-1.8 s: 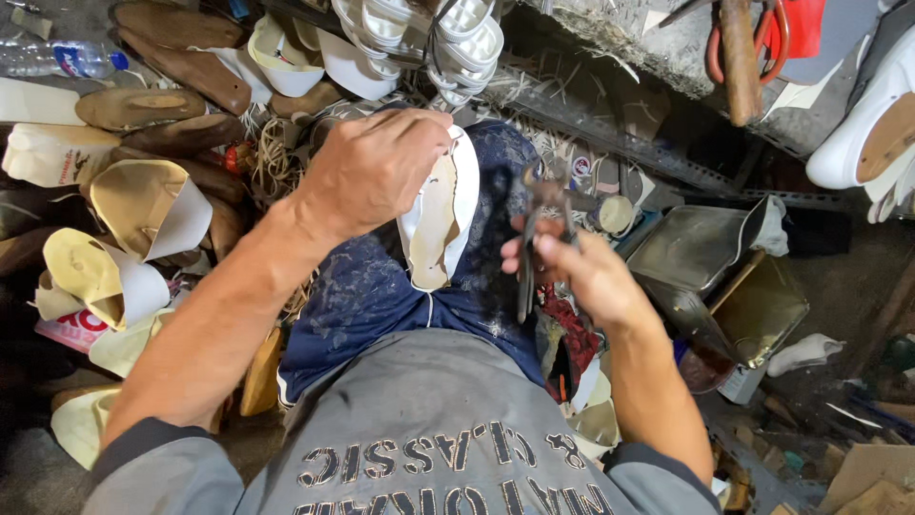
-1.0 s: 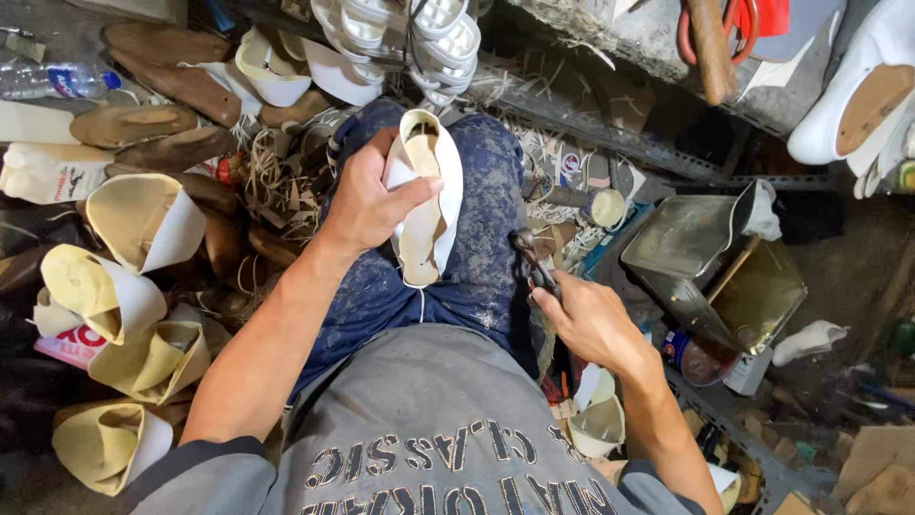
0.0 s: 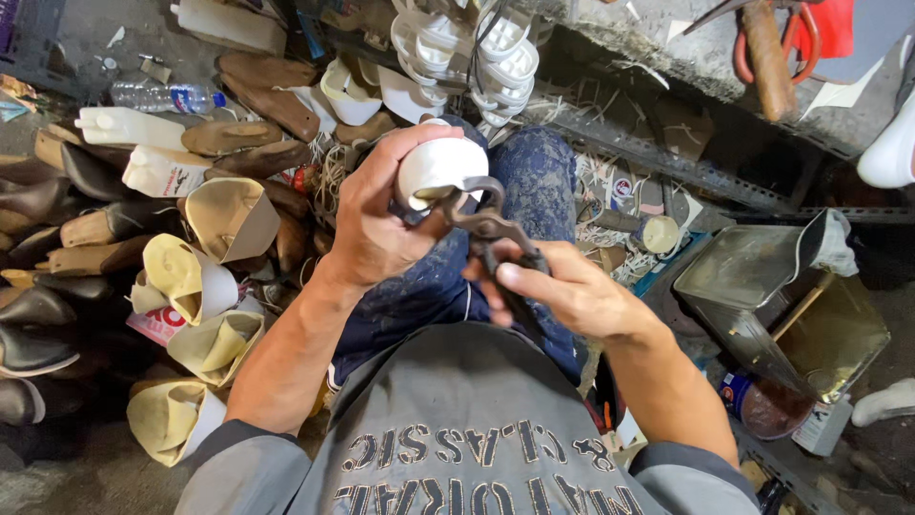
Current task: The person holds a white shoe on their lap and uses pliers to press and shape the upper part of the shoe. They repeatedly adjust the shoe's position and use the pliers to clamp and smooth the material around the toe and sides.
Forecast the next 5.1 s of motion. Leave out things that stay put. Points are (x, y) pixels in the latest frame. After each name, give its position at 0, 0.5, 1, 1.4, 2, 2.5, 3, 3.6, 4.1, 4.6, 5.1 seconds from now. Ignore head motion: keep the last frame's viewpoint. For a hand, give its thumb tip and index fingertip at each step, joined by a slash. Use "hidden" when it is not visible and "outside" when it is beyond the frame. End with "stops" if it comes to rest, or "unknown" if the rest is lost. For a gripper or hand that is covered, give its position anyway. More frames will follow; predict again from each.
white shoe on wooden last: (442, 170) (436, 173) (465, 198) (468, 203) (472, 201) (477, 208) (443, 165) (439, 156) (449, 176) (433, 184) (421, 156)
metal lasting pliers: (497, 243) (491, 300) (520, 293) (515, 305) (524, 309) (539, 328) (493, 267) (489, 266) (496, 288) (478, 297) (460, 249)
left hand: (462, 191)/(446, 130) (452, 192)/(440, 132) (479, 243)/(474, 180) (468, 269)/(480, 200) (479, 264)/(489, 199) (474, 247)/(506, 216) (451, 236)/(455, 151) (446, 231)/(449, 150) (447, 263)/(459, 172) (433, 236)/(443, 188) (391, 178)/(404, 134)
right hand: (501, 271)/(472, 285) (509, 323)/(492, 313) (526, 336)/(473, 307) (511, 331)/(496, 312) (528, 351)/(489, 312) (537, 351)/(501, 341) (487, 294)/(480, 303) (483, 291)/(483, 277) (506, 307)/(499, 280) (495, 311)/(488, 283) (473, 278)/(471, 279)

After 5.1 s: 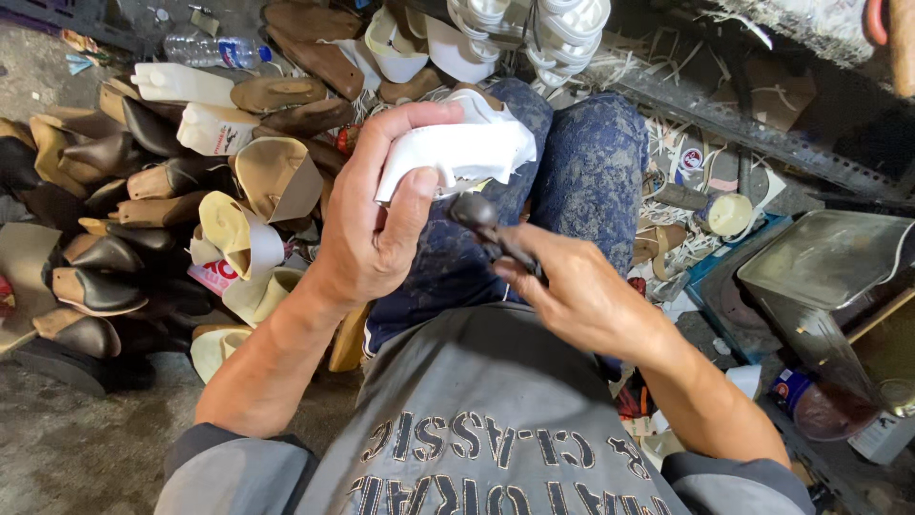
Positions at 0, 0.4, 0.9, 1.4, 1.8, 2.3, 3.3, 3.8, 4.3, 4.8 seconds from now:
white shoe on wooden last: (460, 146) (484, 198) (517, 252) (454, 169) (452, 158) (468, 146) (559, 165) (591, 167) (608, 166) (607, 164)
metal lasting pliers: (500, 239) (583, 289) (595, 292) (551, 273) (501, 223) (513, 212) (587, 258) (627, 251) (628, 245) (626, 253)
left hand: (425, 173)/(444, 117) (480, 256)/(468, 178) (526, 366)/(484, 357) (418, 192)/(432, 125) (403, 185)/(421, 121) (423, 178)/(440, 123) (530, 204)/(532, 119) (570, 214)/(576, 129) (592, 210)/(591, 109) (591, 213)/(599, 106)
right hand: (513, 271)/(510, 272) (581, 308)/(560, 294) (574, 303)/(566, 309) (552, 296)/(553, 295) (507, 252)/(492, 229) (525, 239)/(511, 240) (600, 280)/(580, 213) (640, 279)/(625, 234) (685, 272)/(665, 220) (719, 287)/(676, 224)

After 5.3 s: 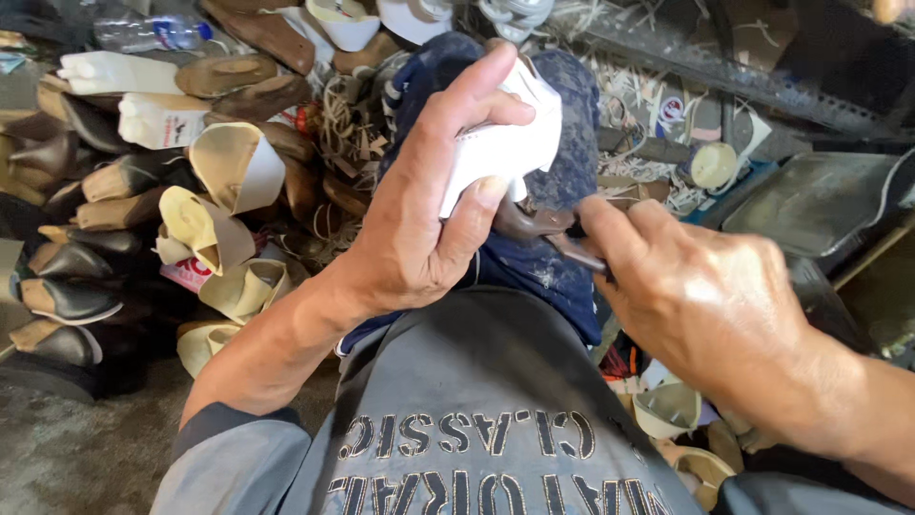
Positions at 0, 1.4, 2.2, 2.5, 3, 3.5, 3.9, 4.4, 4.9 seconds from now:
white shoe on wooden last: (503, 140) (504, 145) (500, 130) (509, 146) (498, 129) (507, 122) (507, 146) (500, 123) (496, 147)
metal lasting pliers: (558, 233) (559, 236) (556, 218) (538, 251) (542, 213) (545, 213) (531, 240) (522, 209) (512, 235)
left hand: (492, 183)/(486, 63) (492, 191)/(490, 80) (490, 183)/(473, 56) (493, 202)/(486, 81) (475, 178)/(460, 53) (484, 171)/(464, 51) (489, 188)/(496, 91) (467, 162)/(448, 45) (471, 197)/(474, 103)
right hand: (615, 252)/(599, 220) (583, 251)/(558, 191) (575, 218)/(577, 185) (581, 270)/(579, 242) (568, 231)/(559, 194) (572, 212)/(565, 187) (563, 262)/(571, 236) (569, 220)/(531, 190) (544, 262)/(537, 217)

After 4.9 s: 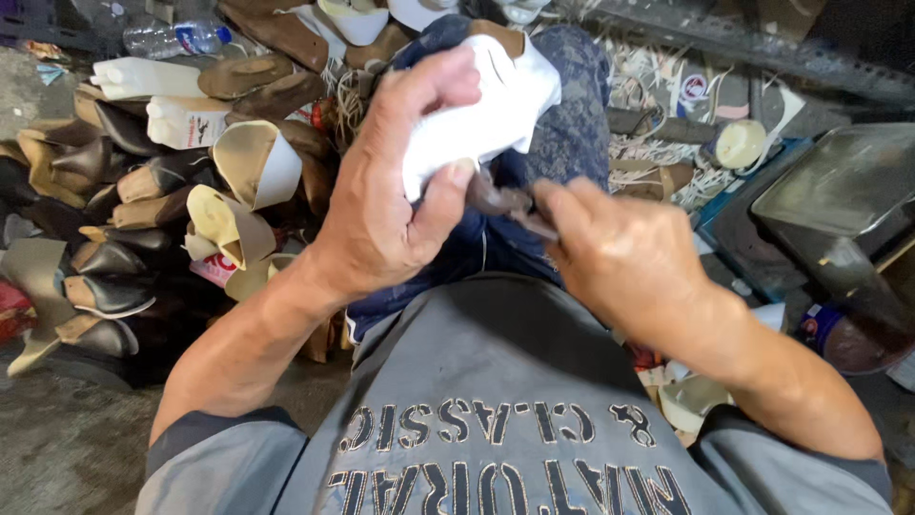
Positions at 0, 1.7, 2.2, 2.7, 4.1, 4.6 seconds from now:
white shoe on wooden last: (485, 109) (452, 142) (473, 158) (479, 154) (464, 166) (467, 178)
metal lasting pliers: (518, 212) (553, 266) stops
wooden-handled hammer: hidden outside outside (653, 162) (600, 186) (564, 156)
left hand: (462, 161)/(461, 64) (439, 165)/(399, 53) (491, 175)/(481, 68) (499, 170)/(484, 60) (471, 179)/(458, 68) (470, 196)/(451, 88)
right hand: (551, 238)/(541, 191) (704, 151)/(677, 110) outside (603, 189)/(620, 211) (574, 199)/(575, 188) (538, 179)/(546, 187)

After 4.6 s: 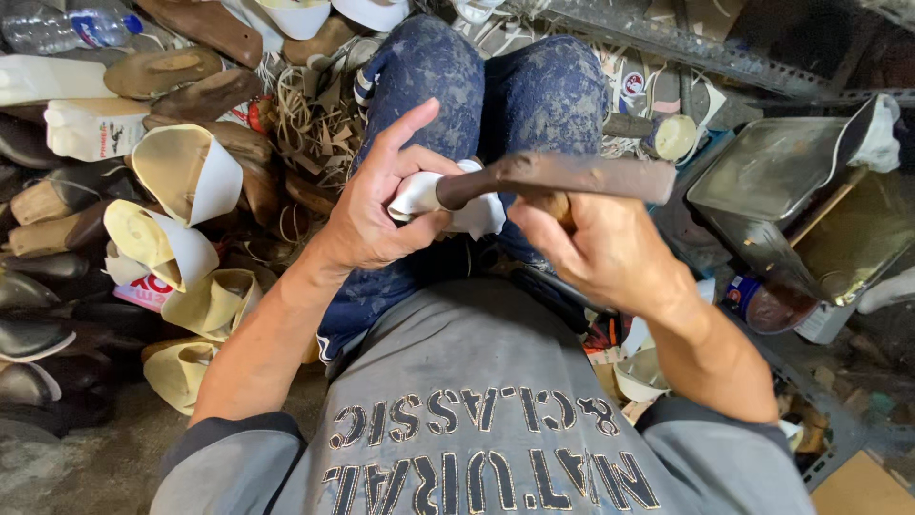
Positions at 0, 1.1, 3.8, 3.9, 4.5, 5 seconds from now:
white shoe on wooden last: (446, 200) (441, 194) (421, 161) (428, 170) (444, 211) (442, 206)
wooden-handled hammer: (555, 186) (588, 204) (490, 174) (540, 161) (633, 224) (579, 233)
left hand: (451, 219)/(425, 107) (443, 203)/(417, 97) (425, 167)/(361, 79) (411, 177)/(357, 75) (456, 232)/(416, 106) (460, 226)/(419, 106)
right hand: (525, 205)/(531, 211) (551, 203)/(554, 188) (477, 180)/(490, 160) (522, 180)/(516, 168) (597, 240)/(591, 220) (543, 243)/(541, 223)

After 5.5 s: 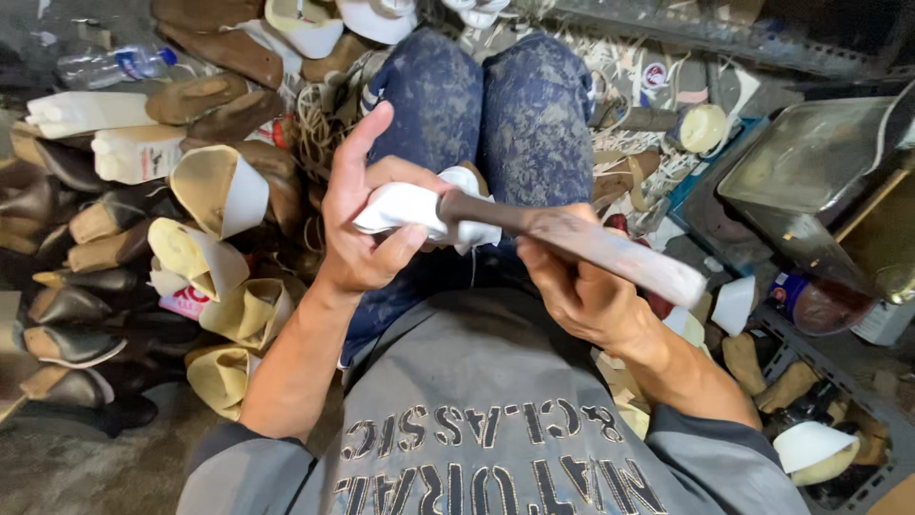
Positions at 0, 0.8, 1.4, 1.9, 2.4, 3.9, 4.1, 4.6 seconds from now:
white shoe on wooden last: (426, 209) (466, 150) (482, 148) (474, 147) (424, 148) (466, 182) (466, 182) (481, 173)
wooden-handled hammer: (565, 240) (718, 183) (760, 130) hidden hidden outside stops
left hand: (425, 225)/(385, 106) (572, 250)/(527, 147) (495, 190)/(463, 147) (503, 262)/(493, 239) (358, 149)/(429, 100) (459, 249)/(471, 226) (470, 139)/(427, 125) (453, 113)/(447, 121)
right hand: (552, 255)/(542, 239) (693, 183)/(666, 236) (720, 137)/(697, 163) outside/(782, 7) unknown

